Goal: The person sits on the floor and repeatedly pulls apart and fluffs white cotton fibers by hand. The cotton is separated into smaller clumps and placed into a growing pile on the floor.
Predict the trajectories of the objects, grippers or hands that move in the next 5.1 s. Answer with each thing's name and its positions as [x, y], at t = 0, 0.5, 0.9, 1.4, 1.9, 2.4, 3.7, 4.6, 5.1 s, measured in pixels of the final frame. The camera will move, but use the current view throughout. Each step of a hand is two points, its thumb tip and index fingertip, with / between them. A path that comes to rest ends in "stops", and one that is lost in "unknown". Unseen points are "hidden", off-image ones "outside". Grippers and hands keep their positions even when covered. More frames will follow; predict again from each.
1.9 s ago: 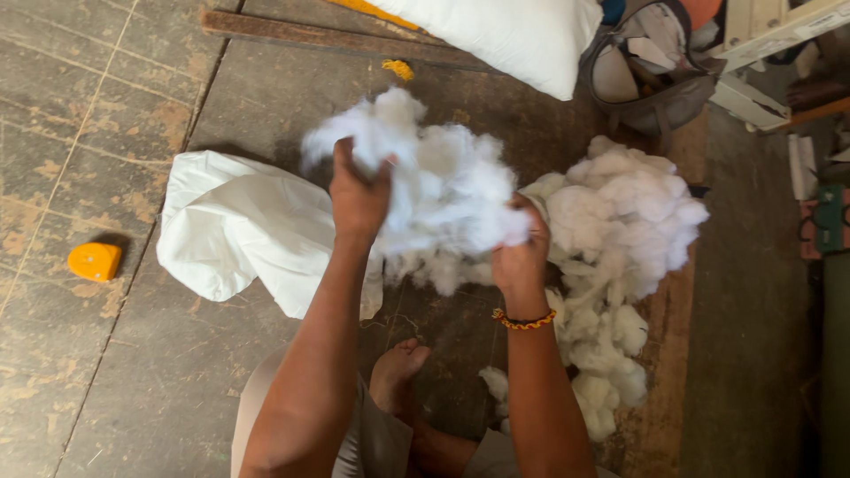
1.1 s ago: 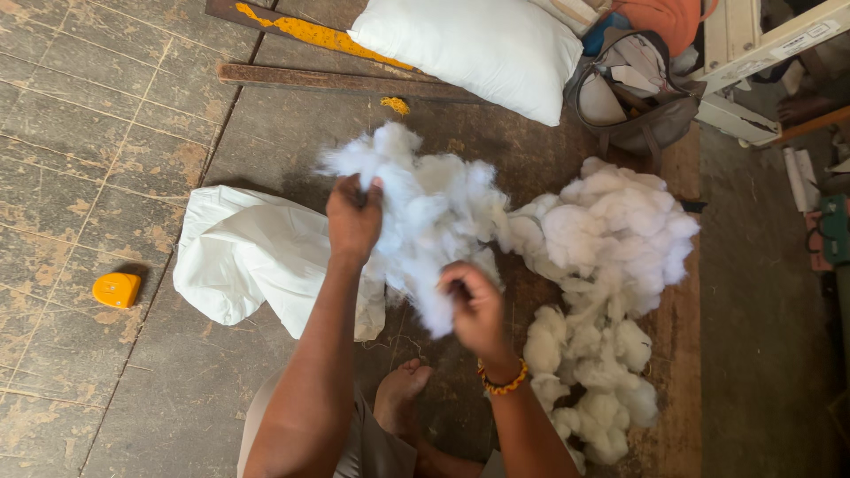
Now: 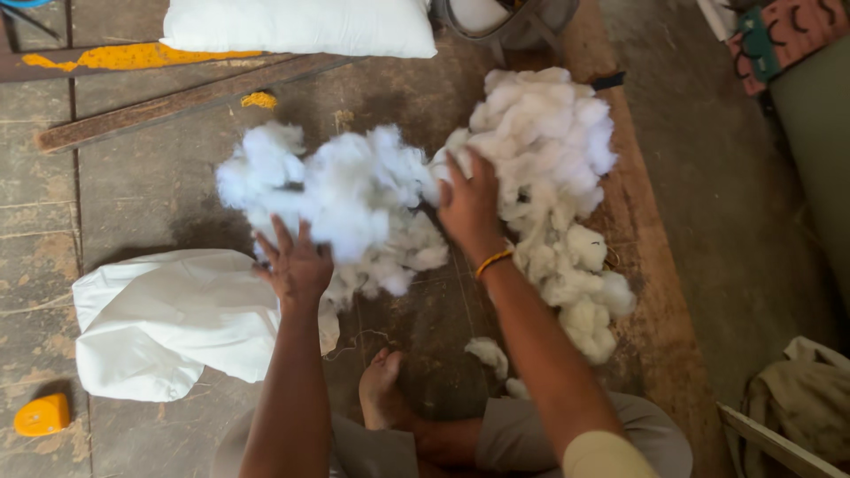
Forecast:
white cotton clump: [529, 117] [552, 130] [578, 220] [499, 319] [459, 325] [437, 329] [440, 290] [461, 334] [454, 304]
dense oblong white cotton piece: hidden hidden hidden hidden [598, 278] [505, 247] [565, 264] stops
left hand: [324, 249]/[299, 216] [290, 217]/[229, 180] [489, 260]/[480, 237] [461, 304]/[452, 282] [448, 311]/[430, 284] [456, 300]/[419, 277] [433, 268]/[425, 270] [455, 292]/[449, 294] [415, 261]/[409, 270]
right hand: [440, 183]/[444, 149] [556, 160]/[570, 121] [554, 252]/[584, 212] [541, 315]/[567, 254] [612, 250]/[611, 245] [518, 249]/[521, 232] [445, 295]/[457, 281] [469, 299]/[469, 309] [485, 303]/[492, 286]

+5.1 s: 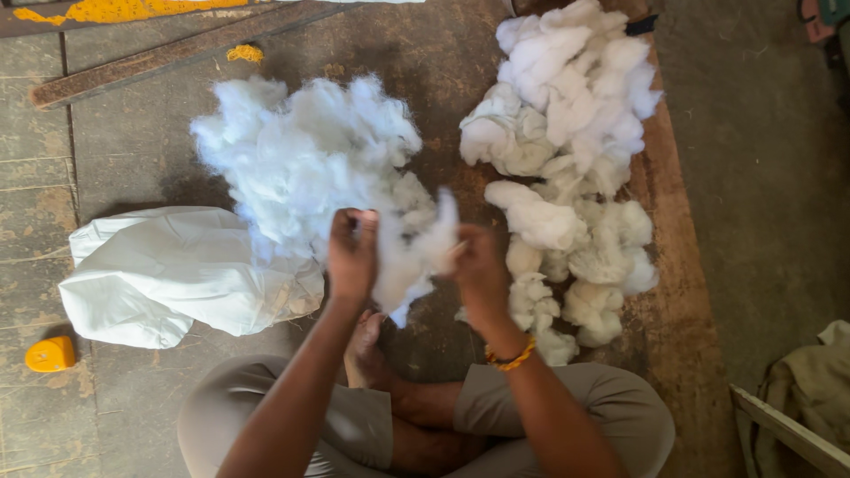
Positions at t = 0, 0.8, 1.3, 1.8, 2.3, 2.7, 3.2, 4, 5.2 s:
white cotton clump: [412, 259] [422, 270] [413, 264] [423, 258] [418, 264] [410, 249] [390, 255] [396, 267] [421, 256]
left hand: [373, 212]/[370, 221] [423, 256]/[419, 255] [413, 236]/[412, 238] [423, 264]/[413, 230] [419, 262]/[417, 253] [390, 231]/[366, 240] [361, 214]/[356, 228] [340, 207]/[318, 232] [395, 248]/[388, 228]
right hand: [447, 258]/[457, 239] [449, 258]/[450, 252] [427, 270]/[435, 266] [441, 266]/[443, 253] [442, 273]/[435, 253] [437, 278]/[444, 251] [408, 304]/[411, 267] [444, 271]/[448, 257] [484, 234]/[488, 225]

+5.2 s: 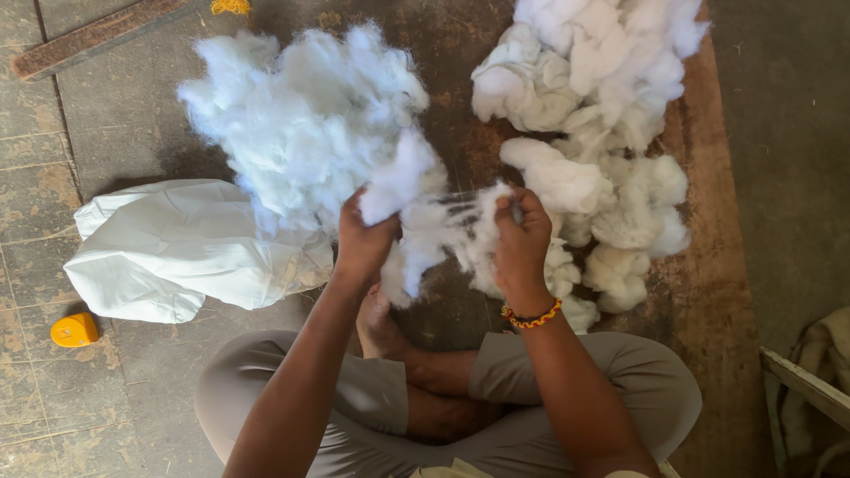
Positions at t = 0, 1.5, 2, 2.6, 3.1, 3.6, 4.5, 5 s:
white cotton clump: [428, 223] [435, 225] [432, 228] [434, 230] [412, 239] [399, 254] [438, 236] [442, 247]
left hand: [401, 215]/[392, 193] [407, 209]/[402, 201] [399, 196]/[406, 197] [388, 191]/[368, 186] [321, 161]/[320, 160] [329, 138]/[249, 98] [414, 201]/[409, 196] [452, 236]/[429, 202]
right hand: [497, 196]/[501, 186] [476, 215]/[477, 208] [499, 199]/[488, 203] [489, 200]/[490, 200] [436, 222]/[442, 207] [385, 128]/[413, 72] [497, 192]/[496, 191] [463, 206]/[469, 206]

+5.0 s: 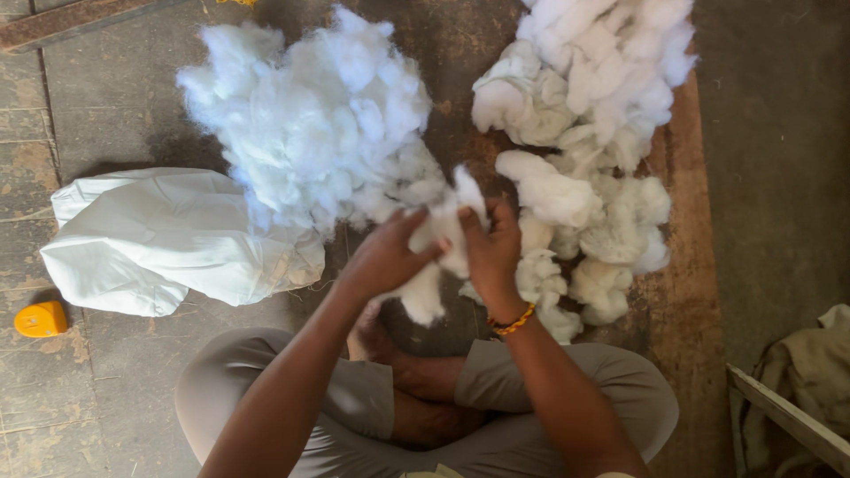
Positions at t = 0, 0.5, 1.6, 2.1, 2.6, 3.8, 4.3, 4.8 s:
white cotton clump: [438, 250] [423, 237] [432, 242] [420, 255] [428, 237] [407, 227] [382, 235] [386, 229]
left hand: [447, 240]/[426, 205] [413, 219]/[405, 232] [427, 232]/[425, 212] [422, 239]/[423, 221] [425, 250]/[424, 231] [405, 215]/[398, 197] [381, 214]/[359, 209] [349, 167]/[347, 184]
right hand: [460, 211]/[464, 212] [548, 181]/[542, 189] [507, 197]/[491, 210] [512, 194]/[507, 199] [453, 224]/[442, 214] [491, 208]/[504, 201] [439, 230]/[435, 228] [427, 248]/[421, 245]

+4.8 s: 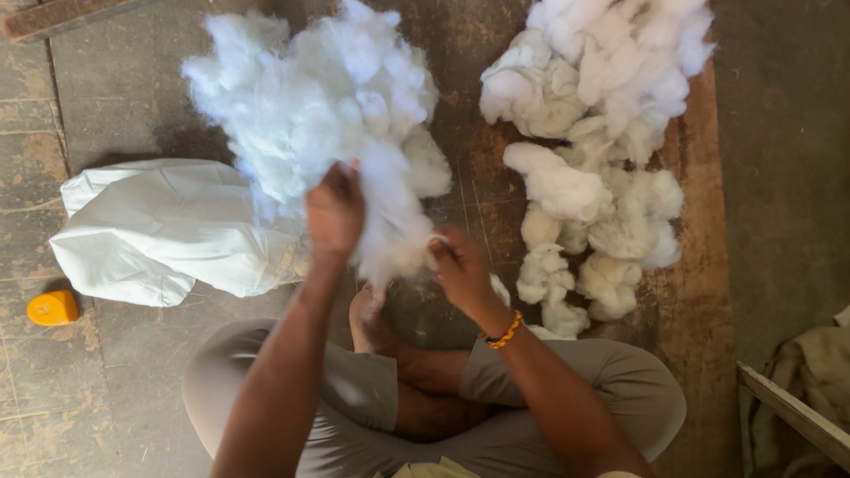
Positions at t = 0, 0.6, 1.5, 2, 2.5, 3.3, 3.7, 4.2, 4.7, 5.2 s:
white cotton clump: [390, 223] [403, 206] [416, 216] [419, 223] [443, 232] [424, 221] [422, 231] [423, 204] [409, 217] [414, 242]
left hand: [353, 160]/[351, 177] [350, 165]/[339, 150] [409, 202]/[396, 188] [429, 236]/[410, 184] [437, 232]/[422, 232] [422, 238]/[409, 230] [417, 237]/[419, 213] [396, 212]/[405, 197] [403, 207]/[396, 201] [415, 220]/[410, 215]
right hand: [432, 242]/[425, 239] [478, 204]/[485, 194] [430, 246]/[442, 200] [460, 232]/[458, 210] [488, 203]/[493, 203] [458, 217]/[450, 206] [439, 242]/[438, 217] [499, 196]/[508, 184] [463, 226]/[458, 218] [437, 241]/[442, 214]

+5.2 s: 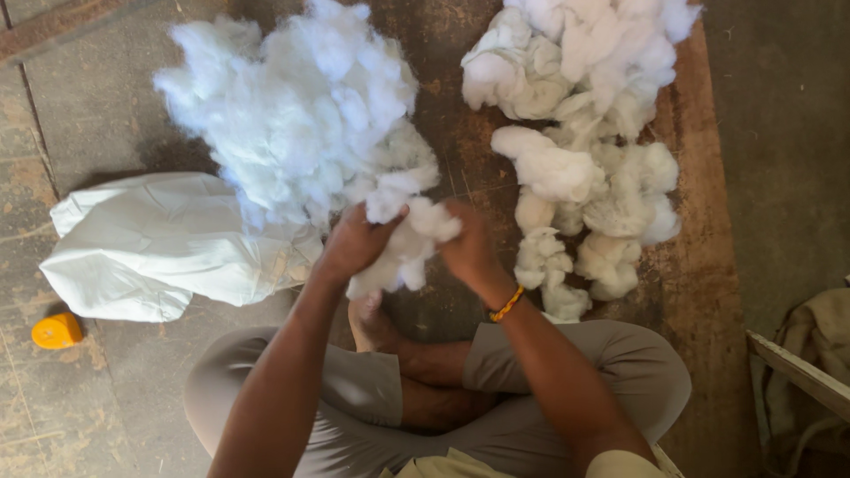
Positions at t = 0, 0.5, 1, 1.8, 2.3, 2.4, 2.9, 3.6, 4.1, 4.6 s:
white cotton clump: [404, 236] [401, 223] [395, 217] [402, 231] [405, 220] [408, 220] [427, 203] [393, 196] [399, 212] [409, 200]
left hand: [403, 214]/[399, 209] [401, 203]/[397, 200] [374, 181]/[377, 186] [390, 182]/[379, 207] [402, 197]/[394, 207] [415, 213]/[402, 213] [391, 201]/[375, 219] [357, 166]/[330, 159] [359, 166]/[355, 172] [403, 212]/[391, 204]
right hand: [428, 233]/[430, 206] [419, 228]/[428, 203] [421, 232]/[428, 199] [408, 243]/[420, 204] [406, 242]/[422, 197] [412, 235]/[433, 191] [458, 195]/[491, 157] [415, 213]/[443, 152] [388, 257]/[394, 256] [420, 216]/[423, 218]

